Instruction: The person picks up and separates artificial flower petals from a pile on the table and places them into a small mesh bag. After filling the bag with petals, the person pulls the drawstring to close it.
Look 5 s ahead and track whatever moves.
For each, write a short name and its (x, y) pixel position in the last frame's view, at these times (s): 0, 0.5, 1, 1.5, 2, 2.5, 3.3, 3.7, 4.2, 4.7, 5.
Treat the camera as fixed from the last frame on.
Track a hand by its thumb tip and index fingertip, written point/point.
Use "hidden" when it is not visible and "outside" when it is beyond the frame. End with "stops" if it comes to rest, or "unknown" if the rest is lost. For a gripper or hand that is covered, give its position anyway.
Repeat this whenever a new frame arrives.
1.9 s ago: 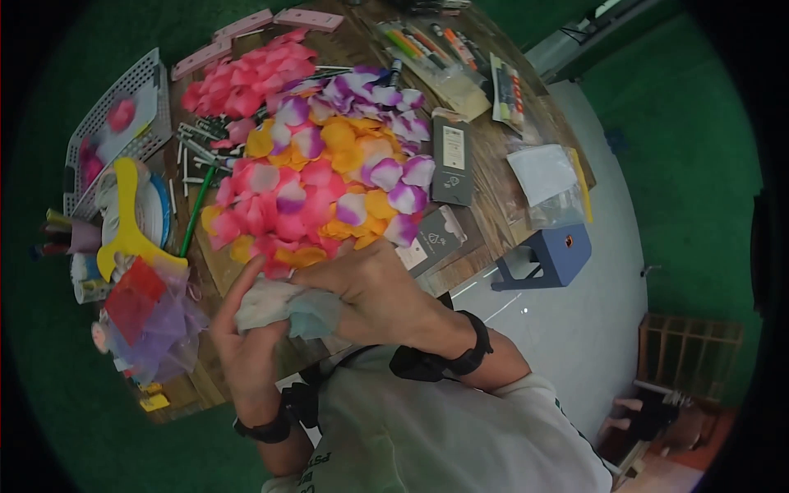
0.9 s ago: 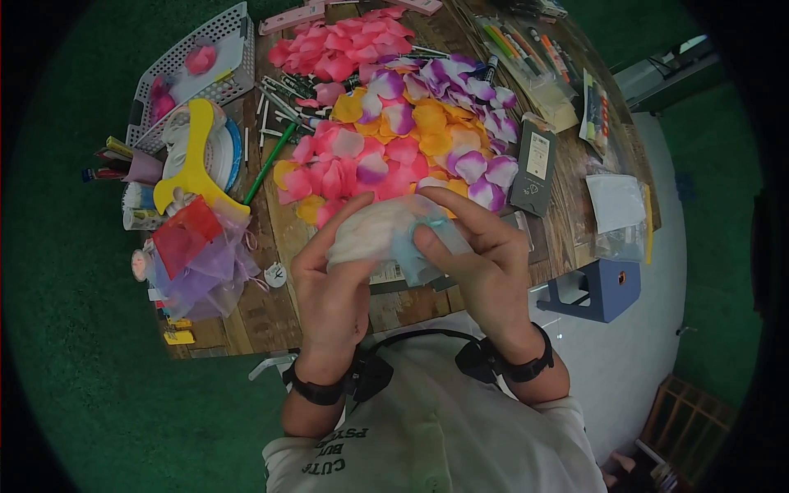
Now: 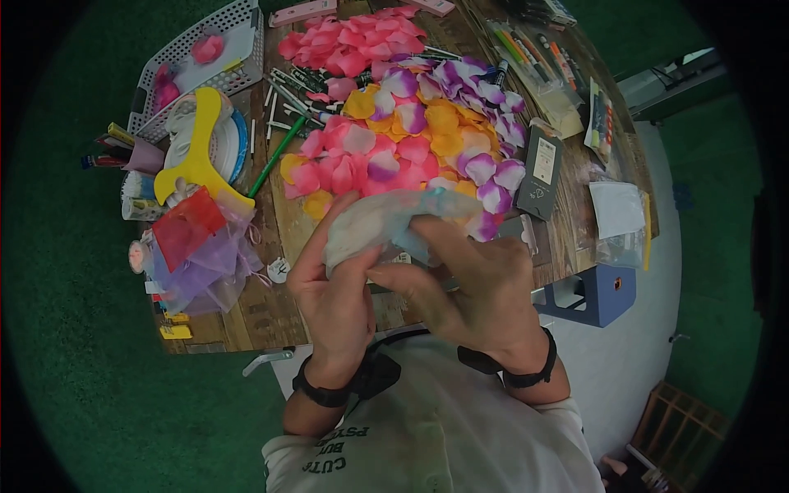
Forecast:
light blue mesh drawstring bag: (392, 227) (380, 224) (387, 231) (367, 228) (361, 231) (351, 223) (383, 280) (396, 286) (398, 284) (433, 288) (449, 313)
left hand: (364, 243)/(348, 193) (340, 231)/(357, 209) (354, 263)/(338, 214) (335, 245)/(326, 198) (331, 239)/(326, 202) (320, 241)/(307, 208) (340, 307)/(293, 273) (354, 338)/(314, 263) (359, 306)/(319, 271) (372, 309)/(359, 246) (419, 312)/(415, 279)
right hand: (402, 271)/(420, 225) (433, 246)/(437, 210) (421, 240)/(450, 155) (408, 266)/(405, 191) (401, 277)/(387, 223) (396, 295)/(376, 233) (441, 313)/(395, 221) (454, 320)/(401, 245) (450, 304)/(418, 264) (490, 300)/(455, 263) (484, 311)/(452, 272)

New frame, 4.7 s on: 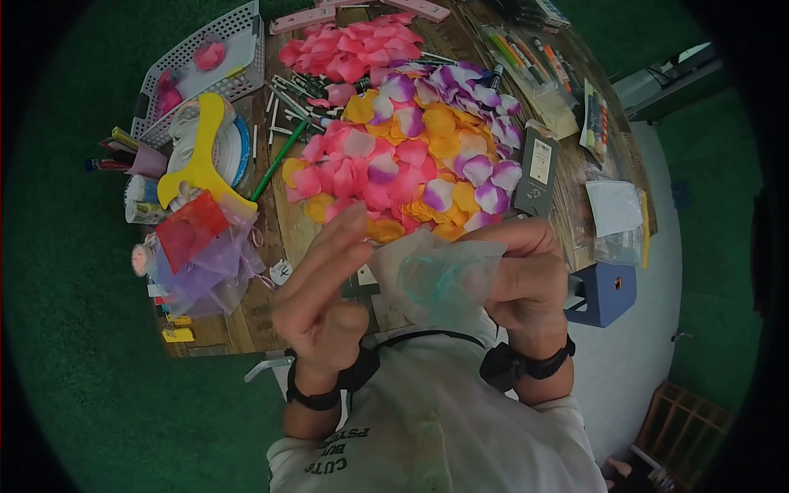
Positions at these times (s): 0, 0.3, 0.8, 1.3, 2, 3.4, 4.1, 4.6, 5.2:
light blue mesh drawstring bag: (432, 279) (448, 303) (438, 292) (417, 294) (431, 277) (379, 276) (388, 261) (392, 265) (392, 253)
left hand: (373, 300)/(360, 240) (419, 302)/(414, 269) (406, 296)/(414, 237) (389, 291)/(389, 213) (392, 312)/(388, 286) (338, 255)/(335, 227) (333, 247)/(332, 215) (316, 243)/(322, 213) (334, 238)/(335, 209)

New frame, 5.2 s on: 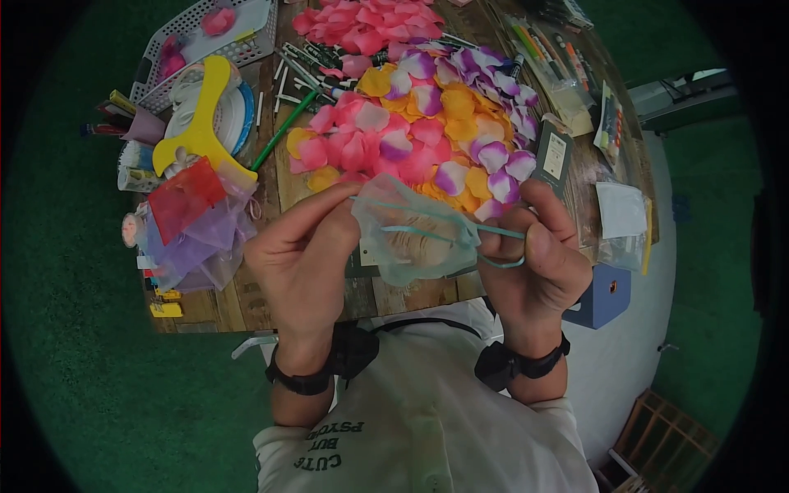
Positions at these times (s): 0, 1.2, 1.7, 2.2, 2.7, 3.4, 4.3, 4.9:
light blue mesh drawstring bag: (414, 234) (417, 264) (436, 220) (444, 215) (428, 225) (367, 225) (358, 260) (379, 261)
left hand: (348, 213)/(352, 180) (356, 221)/(368, 191) (386, 230)/(394, 193) (429, 278)/(419, 191) (462, 268)/(455, 146) (374, 188)/(373, 147) (347, 213)/(382, 152) (444, 198)/(407, 151)
right hand: (540, 239)/(522, 172) (527, 295)/(473, 204) (522, 267)/(479, 163) (517, 292)/(471, 174) (500, 329)/(442, 228) (468, 381)/(440, 361) (416, 289)/(407, 226) (455, 270)/(442, 241)

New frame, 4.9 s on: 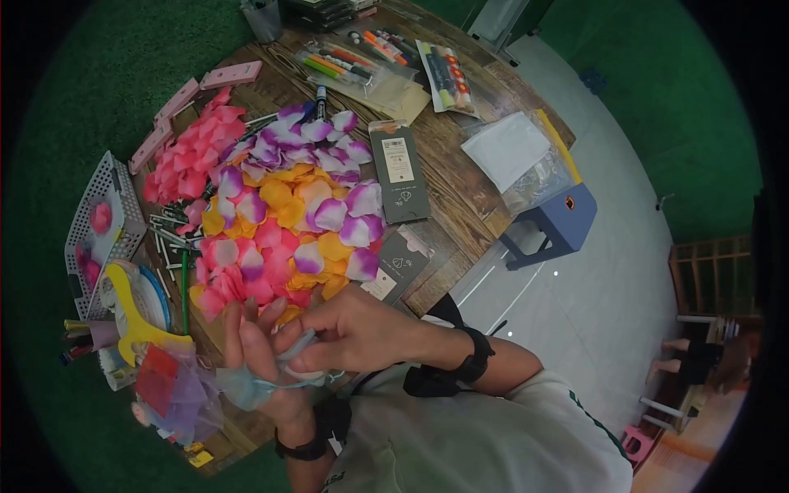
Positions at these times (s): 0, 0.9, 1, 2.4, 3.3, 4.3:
light blue mesh drawstring bag: (279, 370) (449, 147) (450, 155) stops
left hand: (250, 331)/(228, 296) (348, 384)/(335, 366) (346, 390)/(334, 374) (271, 387)/(264, 374) (231, 304)/(207, 292) (196, 287)/(188, 280)
right hand: (303, 367)/(286, 348) (459, 174)/(496, 152) (451, 197)/(482, 167) (236, 327)/(217, 285) (258, 317)/(247, 303) (279, 283)/(268, 266)

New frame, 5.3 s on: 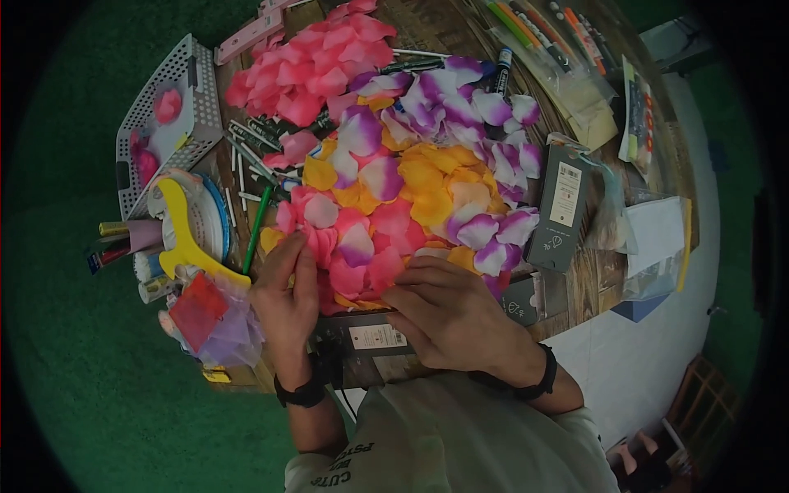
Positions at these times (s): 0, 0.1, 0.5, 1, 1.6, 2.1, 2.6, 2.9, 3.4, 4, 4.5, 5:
white fabric petal: (320, 211) (320, 211) (320, 211) (309, 214) (466, 267) (609, 234) (597, 274) (605, 263) (602, 255) (600, 179) (593, 180) (593, 180)
left hand: (300, 254)/(297, 239) (300, 259)/(295, 241) (325, 237)/(306, 219) (314, 231)/(308, 215) (466, 296)/(473, 264) (500, 305)/(505, 265) (515, 308)/(522, 275) (508, 315)/(516, 284) (481, 332)/(487, 303) (462, 324)/(463, 295) (439, 329)/(431, 303) (384, 331)/(365, 309)
right hand: (402, 318)/(396, 295) (399, 319)/(393, 296) (394, 322)/(385, 299) (399, 314)/(396, 286) (488, 284)/(477, 251) (623, 239)/(629, 213) (615, 273)/(610, 268) (619, 279)/(622, 273) (602, 268)/(606, 265) (630, 197)/(639, 188) (510, 260)/(517, 234) (352, 218)/(340, 180)

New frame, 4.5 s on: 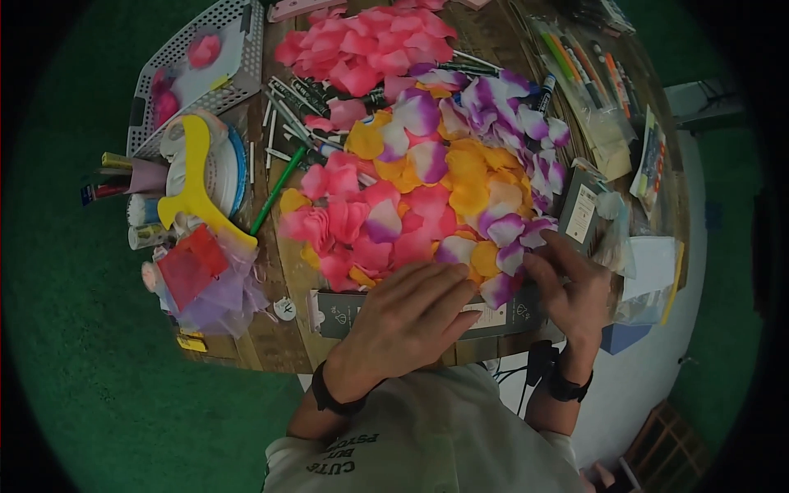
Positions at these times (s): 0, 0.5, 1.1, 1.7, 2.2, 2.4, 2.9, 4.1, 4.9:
left hand: (468, 313)/(469, 284) (414, 307)/(404, 280) (398, 305)/(386, 277) (191, 371)/(153, 324) (234, 345)/(213, 293) (228, 346)/(209, 293) (220, 328)/(215, 270) (290, 310)/(282, 293) (312, 338)/(297, 319)
right hand: (537, 258)/(546, 236) (410, 186)/(409, 146) (384, 134)/(390, 118) (470, 295)/(484, 267) (512, 306)/(526, 286) (499, 302)/(509, 284) (483, 302)/(495, 280) (442, 312)/(442, 292) (497, 315)/(506, 286)

